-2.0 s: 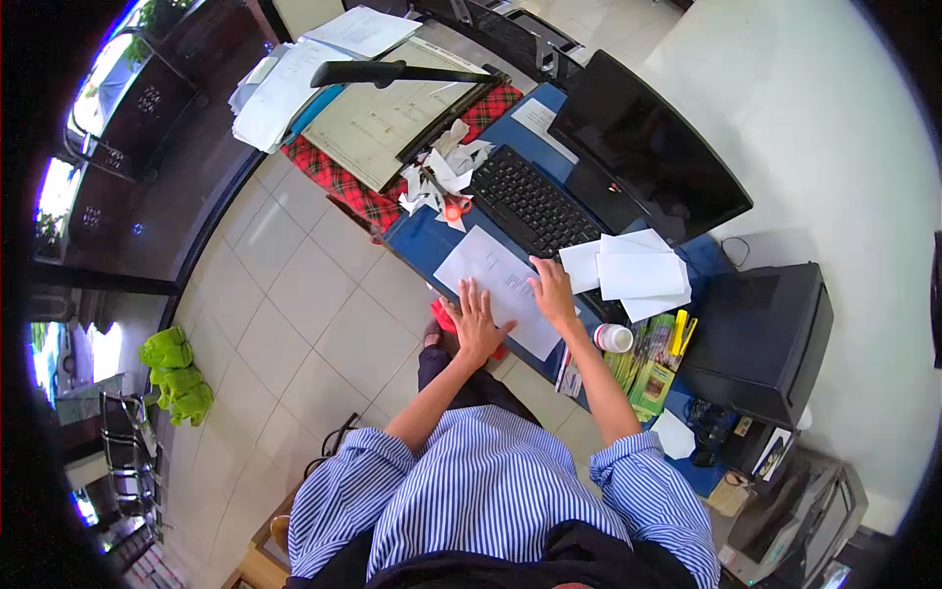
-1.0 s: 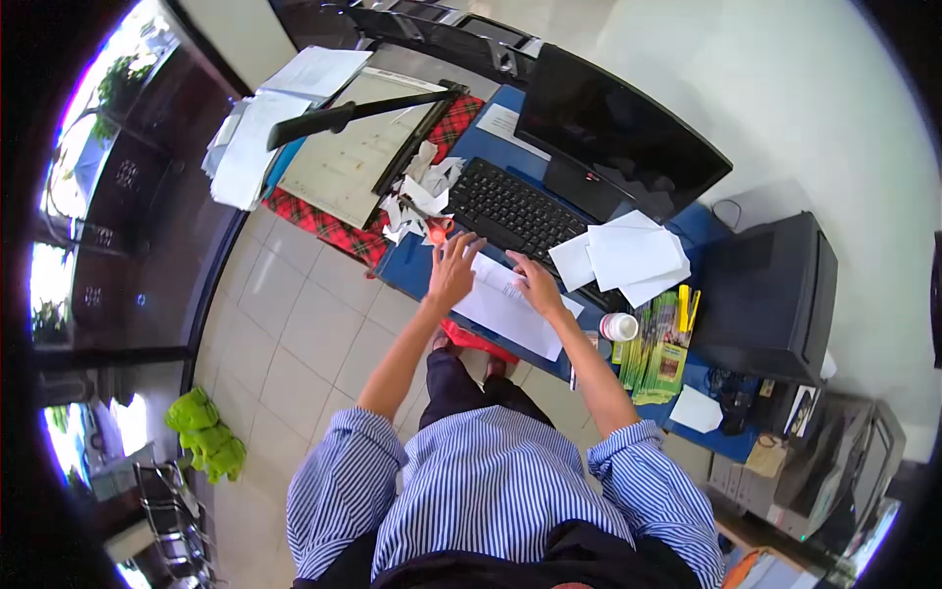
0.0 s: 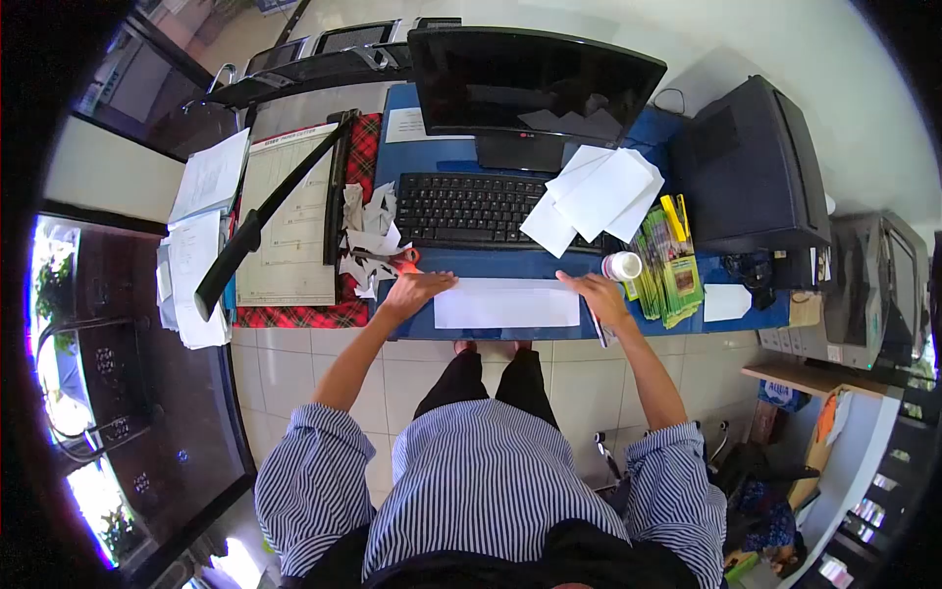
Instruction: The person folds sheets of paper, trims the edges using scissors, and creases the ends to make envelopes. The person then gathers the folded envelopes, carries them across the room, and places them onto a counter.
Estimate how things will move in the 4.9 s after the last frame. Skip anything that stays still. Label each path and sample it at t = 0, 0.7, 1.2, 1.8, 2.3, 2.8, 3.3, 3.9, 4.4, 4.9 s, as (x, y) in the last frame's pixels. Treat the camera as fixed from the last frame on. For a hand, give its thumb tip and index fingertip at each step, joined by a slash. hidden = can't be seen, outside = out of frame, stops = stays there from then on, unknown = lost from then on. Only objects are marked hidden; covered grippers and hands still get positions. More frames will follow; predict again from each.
left hand: (440, 292)/(454, 279) (438, 294)/(454, 281) (438, 296)/(452, 282) (463, 302)/(474, 278) (485, 315)/(489, 284) (487, 315)/(481, 284) (465, 318)/(451, 286) unknown
right hand: (577, 293)/(561, 273) (579, 289)/(560, 272) (577, 287)/(559, 272) (556, 298)/(556, 271) (498, 305)/(506, 275) (479, 312)/(489, 282) (543, 309)/(561, 284) (540, 301)/(549, 276) (558, 294)/(555, 257) (595, 320)/(610, 296)

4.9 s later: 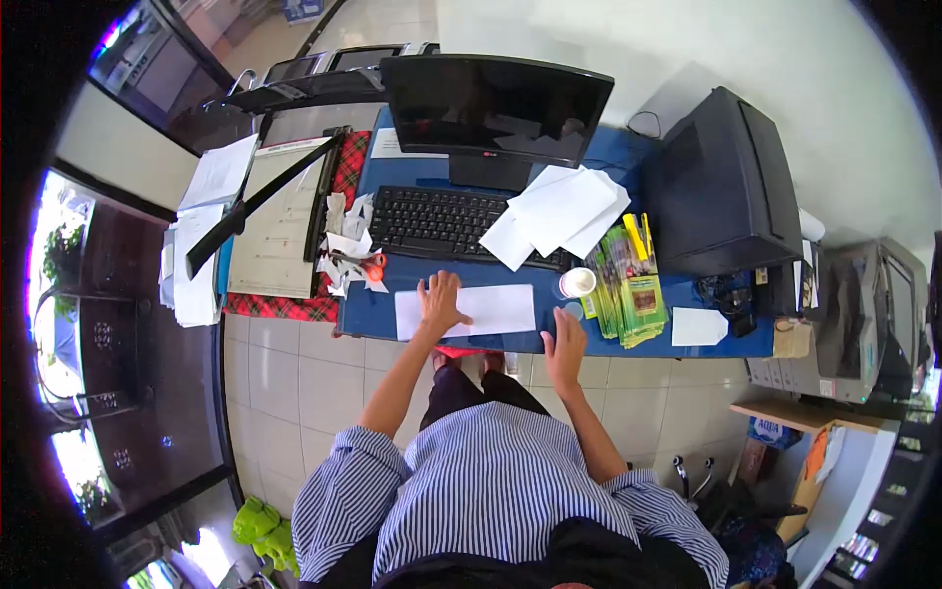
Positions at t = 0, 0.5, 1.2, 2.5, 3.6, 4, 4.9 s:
white paper sheet folded into an envelope: (471, 311) (464, 303) (466, 328) (516, 384) (531, 439) (521, 405) (398, 361)
small flat printed box: hidden hidden hidden (524, 407) (571, 449) (567, 402) (536, 296)
left hand: (464, 314)/(459, 283) (458, 305)/(447, 279) (465, 350)/(472, 342) (518, 378)/(519, 371) (515, 445)/(534, 436) (453, 447)/(473, 438) (375, 349)/(363, 333)
right hand: (546, 332)/(560, 309) (516, 310)/(505, 285) (529, 412)/(532, 396) (511, 404)/(522, 409) (564, 463)/(566, 441) (552, 423)/(557, 398) (461, 313)/(459, 291)

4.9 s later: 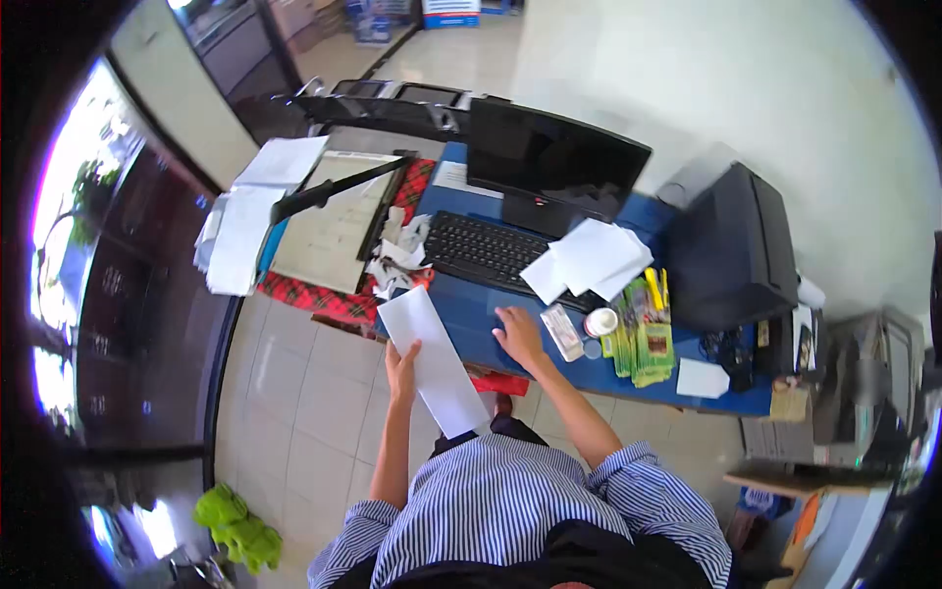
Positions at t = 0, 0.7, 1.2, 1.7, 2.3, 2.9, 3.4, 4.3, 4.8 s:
white paper sheet folded into an envelope: (433, 362) (373, 336) (369, 302) (365, 298) (371, 296) (357, 286) (352, 286) (351, 274) (349, 275)
orange-handled scissors: (414, 274) (414, 273) (419, 286) (411, 276) (412, 273) (431, 267) (431, 266) (421, 266) (416, 265)
left hand: (415, 346)/(404, 331) (361, 317)/(355, 298) (368, 277)/(366, 263) (368, 274)/(368, 261) (373, 272)/(373, 258) (369, 263)/(360, 266) (375, 251)/(365, 259) stops
right hand: (498, 331)/(499, 311) (424, 285)/(420, 274) (408, 284)/(404, 283) (401, 277)/(400, 284) (406, 281)/(405, 286) (424, 270)/(421, 271) (427, 267)/(426, 267) (415, 270)/(416, 269) (415, 273)/(411, 271)

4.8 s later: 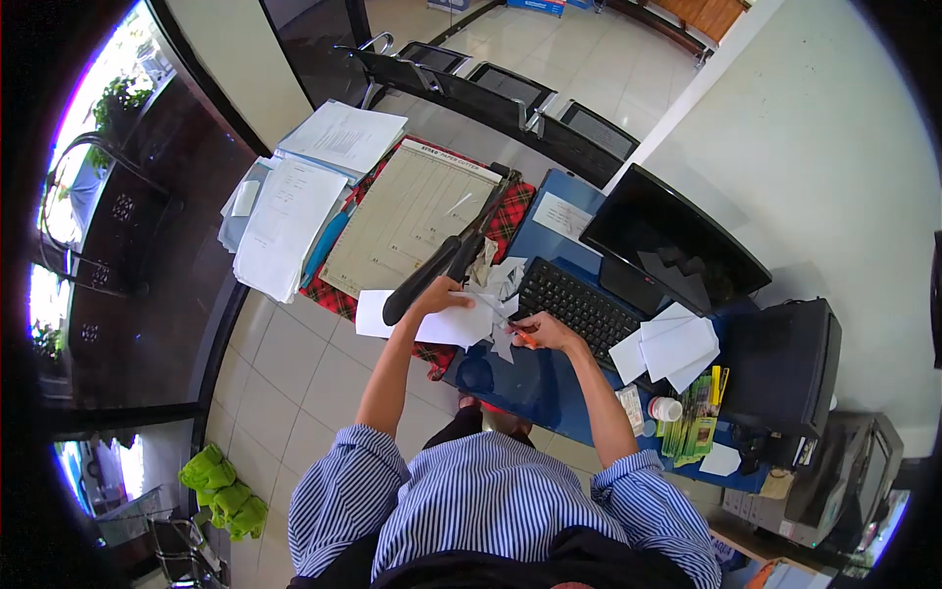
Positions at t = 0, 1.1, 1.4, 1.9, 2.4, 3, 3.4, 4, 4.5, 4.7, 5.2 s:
white paper sheet folded into an envelope: (431, 321) (530, 335) (606, 368) (578, 374) stops
left hand: (473, 303)/(456, 302) (533, 310)/(528, 311) (586, 385)/(592, 385) (548, 427)/(554, 421) (548, 420)/(542, 419) (548, 417)/(539, 416) (548, 417)/(538, 416) (549, 418)/(548, 412) (556, 425)/(556, 415) (556, 417)/(553, 407) (547, 420)/(552, 416)
right hand: (516, 342)/(507, 335) (571, 318)/(568, 312) (631, 393)/(633, 390) (582, 430)/(579, 424) (583, 423)/(588, 412) (581, 421)/(593, 404) (580, 420)/(596, 404) (580, 418)/(597, 407) (588, 419)/(600, 408) (646, 427)/(659, 422) (652, 416)/(669, 405)

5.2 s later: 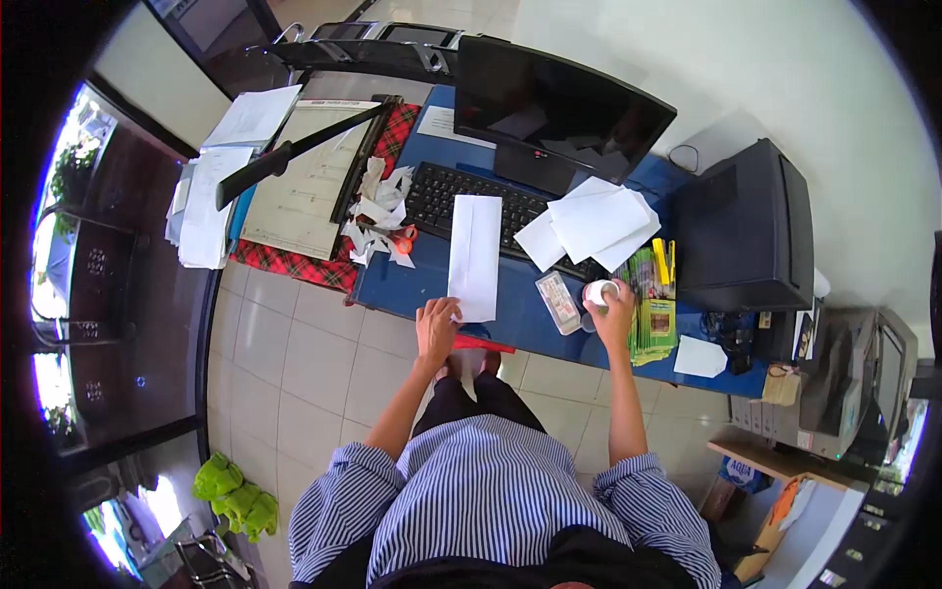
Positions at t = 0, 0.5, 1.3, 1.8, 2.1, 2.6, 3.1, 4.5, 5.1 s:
left hand: (456, 322)/(457, 315) (445, 323)/(447, 317) (449, 316)/(444, 309) (450, 310)/(444, 301) (458, 332)/(455, 312) (461, 327)/(447, 298) (454, 321)/(450, 313) (454, 318)/(449, 312) (454, 311)/(446, 303)
right hand: (586, 304)/(602, 287) (498, 306)/(487, 297) (491, 314)/(482, 301) (471, 311)/(480, 280) (473, 310)/(478, 281) (558, 302)/(573, 287) (591, 302)/(606, 291) (486, 315)/(481, 302) (472, 309)/(481, 285)

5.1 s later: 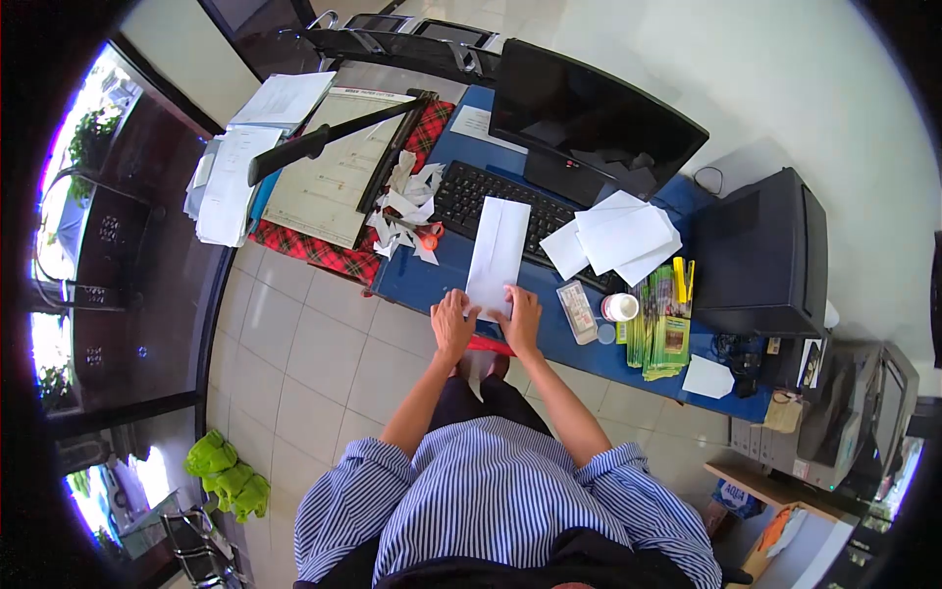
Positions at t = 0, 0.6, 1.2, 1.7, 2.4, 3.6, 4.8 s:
white paper sheet folded into an envelope: (497, 258) (496, 259) (445, 261) (382, 299) (367, 251) hidden (345, 237)
left hand: (475, 311)/(467, 302) (487, 338)/(487, 312) (447, 269)/(446, 263) (378, 290)/(378, 289) (365, 238)/(366, 247) unknown
right hand: (493, 311)/(505, 288) (497, 299)/(519, 275) (457, 336)/(455, 305) (434, 248)/(431, 236) (430, 242)/(422, 235) (410, 242)/(408, 236) (418, 229)/(419, 228)

